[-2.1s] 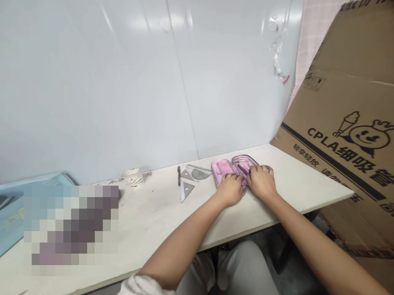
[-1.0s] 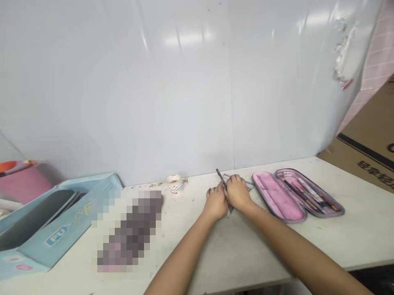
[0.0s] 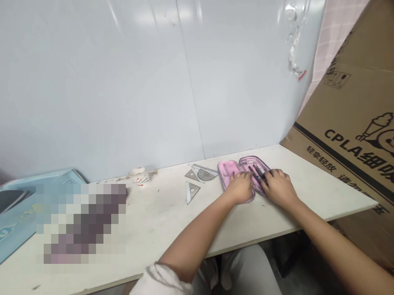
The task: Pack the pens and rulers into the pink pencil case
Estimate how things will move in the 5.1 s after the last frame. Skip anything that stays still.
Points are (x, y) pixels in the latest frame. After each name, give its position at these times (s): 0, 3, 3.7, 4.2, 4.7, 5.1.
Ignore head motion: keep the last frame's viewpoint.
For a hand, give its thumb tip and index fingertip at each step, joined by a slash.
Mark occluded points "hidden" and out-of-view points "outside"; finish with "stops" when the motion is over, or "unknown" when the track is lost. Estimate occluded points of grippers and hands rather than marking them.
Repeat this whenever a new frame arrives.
clear gray triangle ruler: (192, 175) (227, 181) hidden hidden hidden hidden
clear straight ruler: (206, 169) (206, 169) (196, 167) (202, 152) (232, 189) (230, 187)
clear gray protractor: (205, 175) (205, 175) (205, 175) (205, 175) (205, 175) (194, 185)
left hand: (252, 184)/(253, 173) (216, 163)/(220, 166) (191, 161)/(199, 164) (204, 153)/(212, 157) (228, 171)/(226, 179) (191, 169)/(196, 173)
right hand: (261, 180)/(264, 178) (223, 180)/(232, 188) (197, 168)/(201, 173) (214, 164)/(208, 156) (231, 177)/(229, 178) (199, 190)/(201, 185)

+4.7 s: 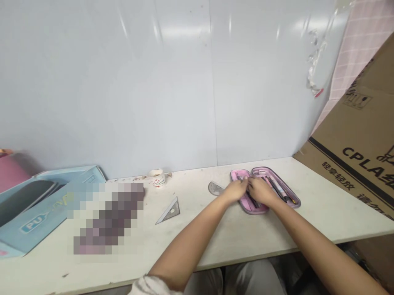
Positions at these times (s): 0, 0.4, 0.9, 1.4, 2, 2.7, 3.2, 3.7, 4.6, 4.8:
pink hard-shell pencil case: (265, 188) (265, 188) (265, 188) (265, 188) (265, 188) (265, 188) (265, 188) (257, 194) (258, 188) (252, 191)
clear gray triangle ruler: (171, 211) (171, 211) (171, 211) (171, 211) (180, 204) (189, 197) (245, 184) (256, 206) hidden hidden
clear gray protractor: (215, 188) (211, 189) (226, 170) (250, 185) (250, 192) (250, 199) (250, 199) (250, 199) hidden hidden
left hand: (246, 179)/(244, 186) (207, 174)/(212, 178) (222, 170)/(225, 168) (248, 194)/(250, 184) (196, 208)/(192, 198) (189, 209)/(192, 207) (237, 198)/(244, 190) (251, 221)/(251, 209) (265, 184)/(251, 177) (263, 185)/(248, 180)
right hand: (247, 185)/(244, 185) (214, 195)/(216, 190) (230, 178)/(229, 174) (252, 188)/(251, 181) (233, 195)/(230, 191) (190, 204)/(190, 198) (252, 185)/(249, 178) unknown

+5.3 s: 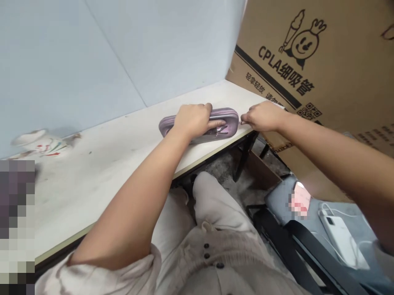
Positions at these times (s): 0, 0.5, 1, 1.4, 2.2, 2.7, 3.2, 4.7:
pink hard-shell pencil case: (200, 125) (196, 124) (181, 133) (158, 141) (145, 122) (158, 115) (150, 131) (26, 200)
left hand: (222, 120)/(208, 113) (217, 109)/(207, 114) (184, 110)/(186, 116) (120, 128)/(133, 128) (92, 60)/(118, 78) (106, 67)/(136, 78) (145, 138)/(132, 133) outside
right hand: (245, 123)/(245, 123) (203, 95)/(217, 101) (189, 118)/(195, 115) (165, 128)/(168, 122) (151, 123)/(159, 101) (163, 103)/(173, 89) (155, 138)/(167, 126) outside

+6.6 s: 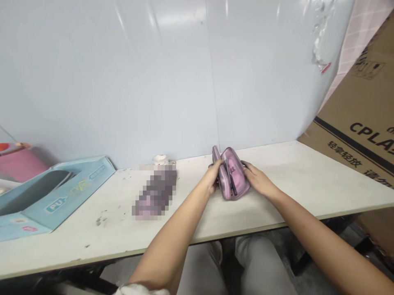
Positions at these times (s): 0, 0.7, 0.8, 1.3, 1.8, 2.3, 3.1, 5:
pink hard-shell pencil case: (231, 174) (246, 157) (246, 146) (208, 161) (238, 134) (232, 154) (217, 149) (283, 178)
bunch of pens, pencils and rulers: (227, 179) (245, 156) (241, 149) (202, 181) (198, 174) (198, 178) stops
right hand: (242, 169)/(237, 162) (264, 154)/(257, 140) (255, 142)/(248, 131) (205, 166)/(203, 157) (268, 134)/(266, 122) (251, 155)/(245, 158) (253, 155)/(250, 156) (293, 149)/(280, 160)

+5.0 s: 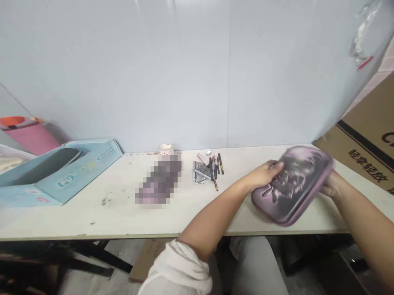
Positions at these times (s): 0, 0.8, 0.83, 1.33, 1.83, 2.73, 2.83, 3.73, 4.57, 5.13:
pink hard-shell pencil case: (294, 184) (245, 162) stops
bunch of pens, pencils and rulers: (208, 170) (202, 175) (202, 175) (211, 173) stops
white and pink pen: (203, 160) (204, 152) (205, 152) (206, 147) (211, 153) (222, 164) (219, 168) (222, 167) (226, 162) (225, 162)
left hand: (282, 163)/(284, 166) (202, 156)/(198, 160) (202, 156)/(199, 159) (197, 134)/(206, 140) unknown
right hand: (309, 153)/(291, 164) (202, 164)/(204, 161) (202, 163)/(204, 160) (211, 160)/(215, 164) (208, 169)/(213, 171) (227, 161)/(229, 169) (227, 165)/(225, 168) (227, 166)/(226, 164) (234, 163)/(231, 161) (232, 163)/(229, 161)

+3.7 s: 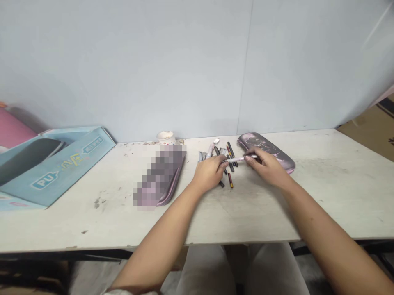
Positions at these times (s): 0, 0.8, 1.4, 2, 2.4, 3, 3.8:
pink hard-shell pencil case: (161, 176) (161, 176) (161, 176) (161, 176) (161, 176) (161, 176) (196, 191)
pink hard-shell pencil case: (267, 152) (267, 152) (267, 152) (267, 152) (267, 153) (240, 158) (250, 181)
bunch of pens, pencils and rulers: (220, 164) (220, 164) (220, 164) (220, 164) (223, 167) (212, 165) hidden
white and pink pen: (238, 159) (242, 153) (241, 153) (234, 155) (232, 173) hidden hidden
left hand: (226, 162)/(226, 164) (217, 154)/(221, 150) (219, 152)/(218, 152) (224, 158)/(225, 156) (234, 158)/(228, 148) (209, 168)/(205, 151) (198, 185)/(204, 171)
right hand: (247, 158)/(243, 156) (253, 154)/(248, 152) (251, 155)/(246, 152) (247, 156)/(245, 158) (249, 154)/(253, 158) (217, 165)/(220, 156) (214, 157)/(200, 159)

